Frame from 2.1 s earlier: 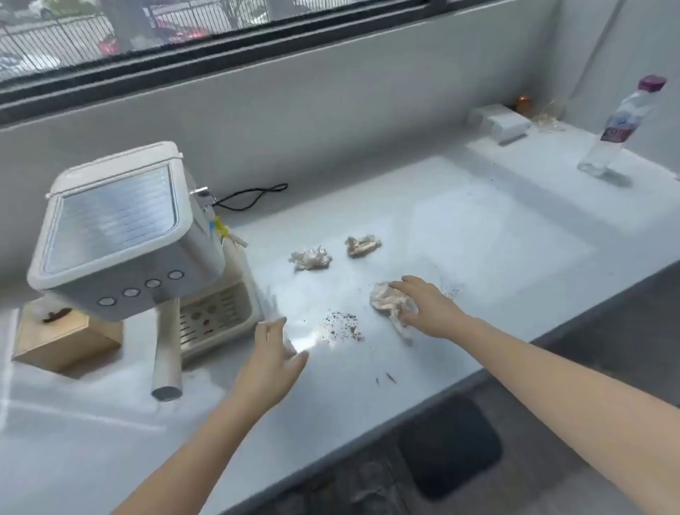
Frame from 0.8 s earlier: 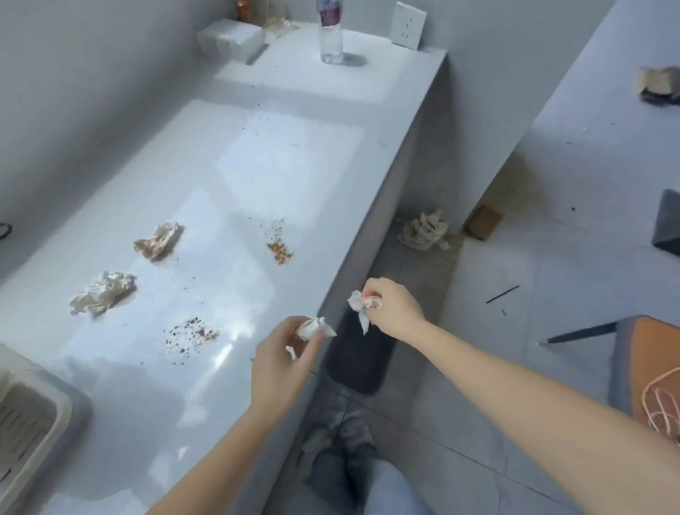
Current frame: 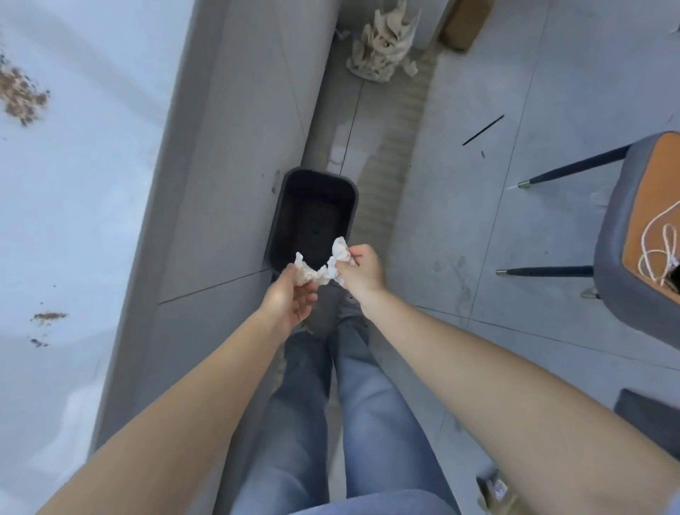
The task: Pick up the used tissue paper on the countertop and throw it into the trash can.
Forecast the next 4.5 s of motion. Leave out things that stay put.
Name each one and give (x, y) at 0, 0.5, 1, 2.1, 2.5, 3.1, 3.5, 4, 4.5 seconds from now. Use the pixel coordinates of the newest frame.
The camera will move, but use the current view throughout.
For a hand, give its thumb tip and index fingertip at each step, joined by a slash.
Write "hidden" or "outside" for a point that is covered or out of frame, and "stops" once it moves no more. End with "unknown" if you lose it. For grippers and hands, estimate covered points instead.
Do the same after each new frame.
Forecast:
crumpled used tissue: (339, 258) (320, 228) (320, 228) (320, 228) (320, 228) (320, 228) (320, 228) (320, 228) hidden
crumpled white used tissue: (307, 272) (303, 238) (303, 238) (303, 238) (303, 238) (303, 238) (303, 238) (303, 238) hidden
large crumpled used tissue: outside outside outside outside outside outside outside (19, 168) (303, 242)
brown-stained crumpled tissue: outside outside outside outside outside outside outside (75, 99) (336, 235)
left hand: (294, 265)/(312, 277) (275, 234)/(282, 248) (293, 172)/(278, 147) outside outside outside outside (29, 173)/(62, 228) (308, 265)/(309, 290)
right hand: (338, 259)/(340, 258) (343, 226)/(348, 223) (348, 165)/(359, 121) outside outside outside outside (112, 91)/(133, 101) (343, 238)/(328, 239)

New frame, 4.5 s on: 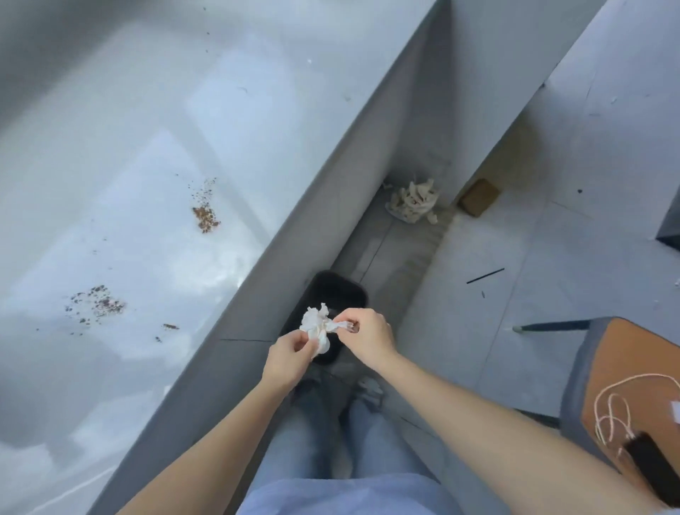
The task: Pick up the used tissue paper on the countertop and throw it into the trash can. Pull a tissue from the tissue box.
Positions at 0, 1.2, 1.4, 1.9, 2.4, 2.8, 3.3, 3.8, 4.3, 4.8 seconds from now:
left hand: (313, 339)/(309, 355) (322, 323)/(300, 293) (324, 308)/(298, 271) (195, 288)/(110, 230) outside unknown
right hand: (339, 328)/(330, 326) (328, 322)/(332, 296) (329, 303)/(333, 271) (200, 236)/(175, 168) outside unknown

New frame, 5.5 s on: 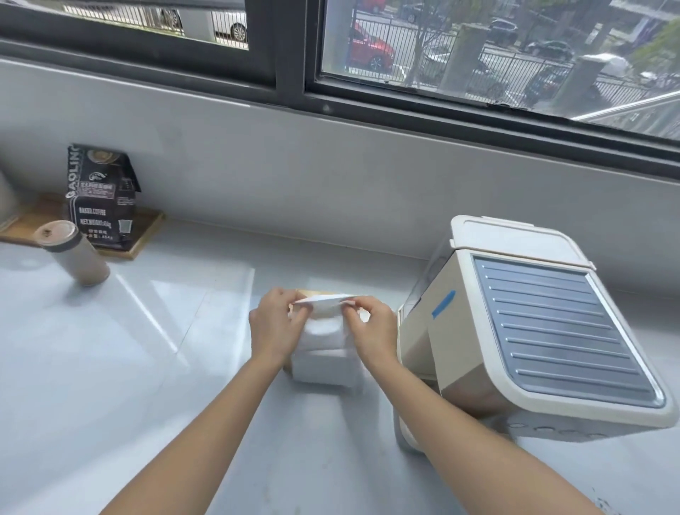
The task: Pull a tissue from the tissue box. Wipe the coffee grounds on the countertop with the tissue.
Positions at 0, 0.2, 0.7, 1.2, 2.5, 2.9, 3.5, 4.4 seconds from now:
flat white tissue sheets: (324, 338) (329, 307) (318, 332) (321, 362) outside outside outside outside
left hand: (307, 305)/(308, 305) (306, 269)/(304, 276) (297, 297)/(305, 292) (305, 349)/(312, 327) outside outside outside outside
right hand: (347, 305)/(339, 305) (354, 269)/(343, 266) (345, 294)/(358, 281) (340, 337)/(330, 332) outside outside outside outside

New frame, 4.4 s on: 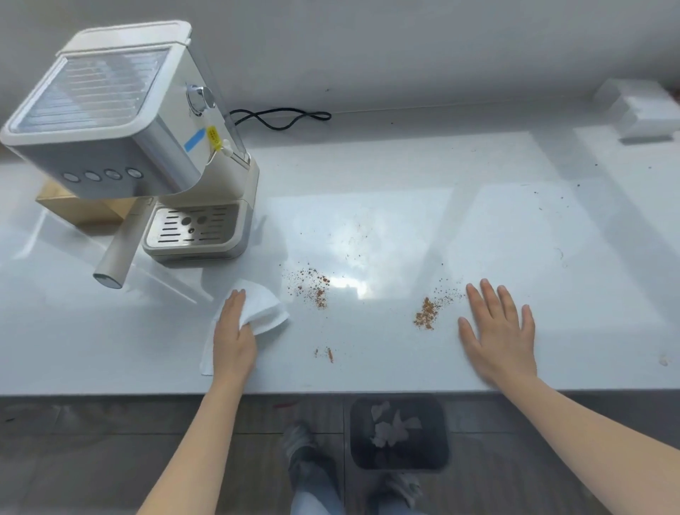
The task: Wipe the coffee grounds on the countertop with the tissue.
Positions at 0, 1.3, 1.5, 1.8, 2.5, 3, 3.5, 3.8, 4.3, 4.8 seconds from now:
flat white tissue sheets: (246, 322) (217, 344) (219, 336) (240, 315) (302, 282) (305, 263) (341, 238) (360, 242) (347, 271) (308, 300)
left hand: (238, 327)/(241, 292) (237, 331)/(220, 309) (239, 324)/(222, 301) (262, 302)/(241, 278) (322, 268)/(301, 249) (326, 247)/(303, 230) (363, 240)/(362, 212) (374, 259)/(389, 233) (356, 291)/(379, 267) (325, 310)/(340, 286)

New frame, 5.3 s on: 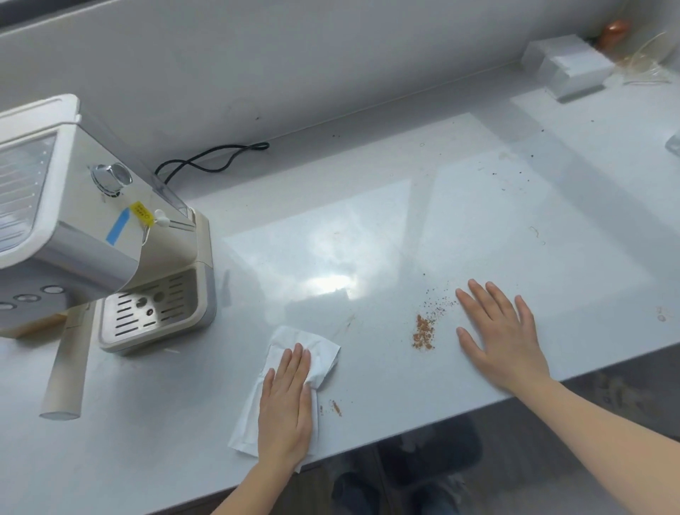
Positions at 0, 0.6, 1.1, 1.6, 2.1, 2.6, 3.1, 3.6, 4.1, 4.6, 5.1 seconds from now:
flat white tissue sheets: (287, 391) (324, 378) (343, 353) (362, 329) (380, 325) (402, 320) (417, 286) (441, 276) (456, 310) (466, 357) (450, 363)
left hand: (306, 380)/(303, 347) (335, 355)/(310, 332) (358, 334)/(330, 310) (378, 310)/(352, 287) (400, 310)/(376, 282) (413, 298)/(385, 280) (431, 270)/(409, 247) (465, 283)/(464, 249) (480, 331)/(491, 295) (484, 384)/(502, 345) (443, 359)/(452, 330)
right hand: (464, 328)/(463, 291) (463, 328)/(463, 292) (468, 324)/(470, 287) (496, 292)/(496, 264) (504, 281)/(506, 249) (505, 280)/(507, 248) (506, 279)/(507, 248) (519, 267)/(524, 239) (518, 268)/(523, 242) (517, 273)/(519, 251) (465, 355)/(442, 326)

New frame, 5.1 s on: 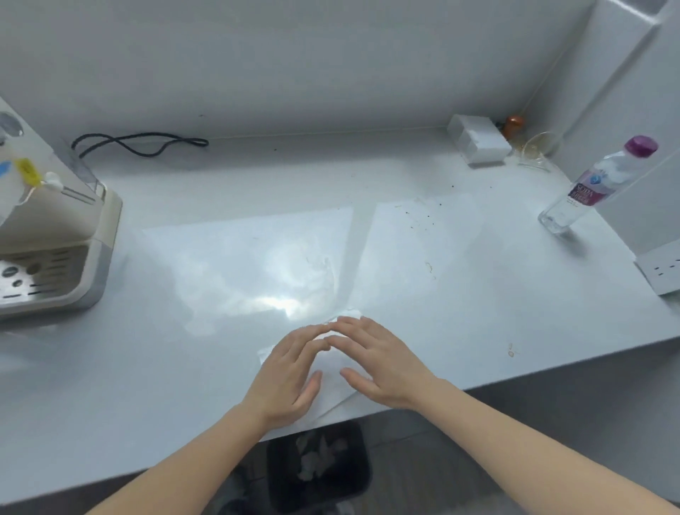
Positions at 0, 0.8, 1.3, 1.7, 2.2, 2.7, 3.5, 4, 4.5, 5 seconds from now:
flat white tissue sheets: (324, 372) (313, 368) (317, 342) (330, 339) (312, 355) (291, 358) (316, 411) (392, 351) (388, 342) (261, 351)
left hand: (319, 367)/(332, 340) (198, 344)/(193, 313) (198, 344)/(193, 314) (198, 344)/(194, 315) (192, 345)/(193, 318) (208, 357)/(200, 333) (211, 358)/(198, 335) (210, 358)/(198, 334) (212, 355)/(197, 332) (201, 354)/(187, 328)
right hand: (340, 365)/(325, 336) (306, 394)/(273, 377) (293, 357)/(276, 327) (298, 336)/(304, 304) (306, 338)/(299, 307) (266, 368)/(253, 323) (295, 413)/(265, 392) (382, 336)/(364, 312) (369, 333)/(362, 305) (243, 352)/(224, 324)

